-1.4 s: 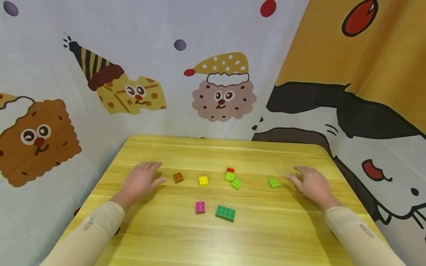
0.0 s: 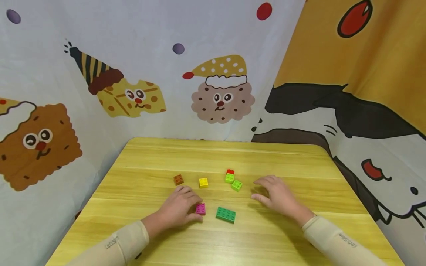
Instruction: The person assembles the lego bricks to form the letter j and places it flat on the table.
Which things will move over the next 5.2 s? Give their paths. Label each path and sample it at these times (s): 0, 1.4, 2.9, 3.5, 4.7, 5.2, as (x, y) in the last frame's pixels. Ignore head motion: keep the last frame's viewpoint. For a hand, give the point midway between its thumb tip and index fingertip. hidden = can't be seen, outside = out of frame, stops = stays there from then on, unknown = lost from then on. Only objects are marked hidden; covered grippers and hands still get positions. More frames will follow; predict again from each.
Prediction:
magenta square brick: (201, 209) (222, 209) (240, 218) (239, 218) (229, 202) (227, 202)
long dark green brick: (226, 214) (226, 214) (223, 212) (219, 203) stops
left hand: (203, 212) (225, 211) (225, 215) (216, 206) stops
right hand: (255, 190) (249, 202) (239, 220) (244, 210) (227, 199) (228, 192)

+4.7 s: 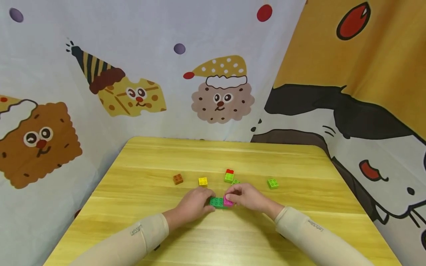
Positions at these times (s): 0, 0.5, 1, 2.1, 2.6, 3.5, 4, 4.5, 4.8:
yellow square brick: (202, 182) (202, 182) (202, 182) (203, 181) (204, 181) (200, 189) (199, 191) (199, 193) (201, 194)
lime green square brick: (272, 183) (272, 183) hidden (273, 182) (273, 182) (271, 182) (268, 184) (260, 187) (256, 190)
left hand: (216, 205) (216, 204) (213, 204) (207, 184) (207, 183) (204, 191) (203, 193) (203, 195) (206, 196)
right hand: (227, 198) (228, 191) (262, 181) (275, 179) (274, 180) (271, 182) (267, 184) (259, 189) (254, 192)

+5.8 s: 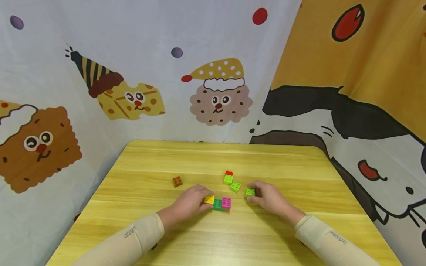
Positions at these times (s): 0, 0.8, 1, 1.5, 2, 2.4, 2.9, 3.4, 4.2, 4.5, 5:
lime green square brick: (250, 192) (229, 199) (228, 200) (228, 198) (226, 199) (226, 200) (230, 194) stops
right hand: (248, 193) (227, 202) (226, 203) (225, 201) (224, 202) (224, 203) (227, 196) (227, 199) (227, 199) (227, 198) (233, 189)

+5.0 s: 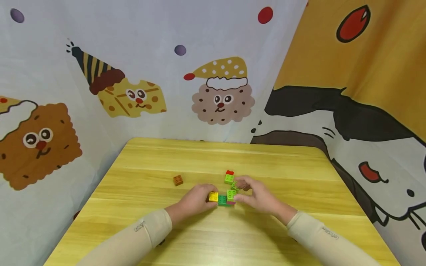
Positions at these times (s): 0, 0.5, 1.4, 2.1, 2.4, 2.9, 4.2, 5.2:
lime green square brick: (235, 188) (235, 185) (236, 187) (237, 187) (240, 185) (238, 176) (230, 184) (230, 185)
right hand: (235, 189) (238, 187) (235, 188) (236, 189) (239, 187) (237, 178) (230, 188) (230, 188)

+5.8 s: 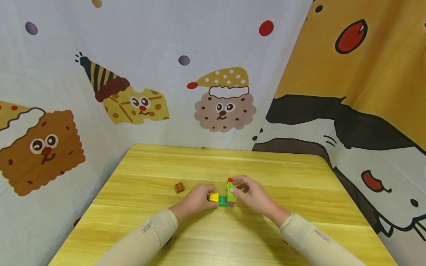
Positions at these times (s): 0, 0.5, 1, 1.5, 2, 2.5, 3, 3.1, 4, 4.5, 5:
right hand: (232, 186) (233, 189) (232, 192) (231, 190) (231, 191) (231, 191) (231, 191) (231, 191) (230, 192) (232, 191) (245, 187)

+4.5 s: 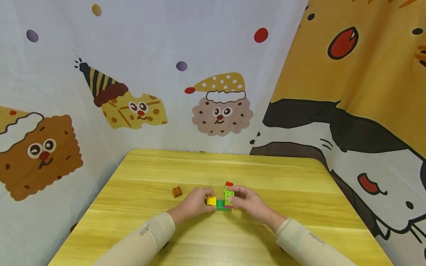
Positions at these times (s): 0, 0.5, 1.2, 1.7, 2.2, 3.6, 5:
lime green square brick: (227, 188) (227, 188) (227, 188) (229, 189) (229, 189) (230, 188) (243, 189)
right hand: (230, 194) (242, 190) (235, 192) (234, 192) (233, 193) (234, 192) (244, 192)

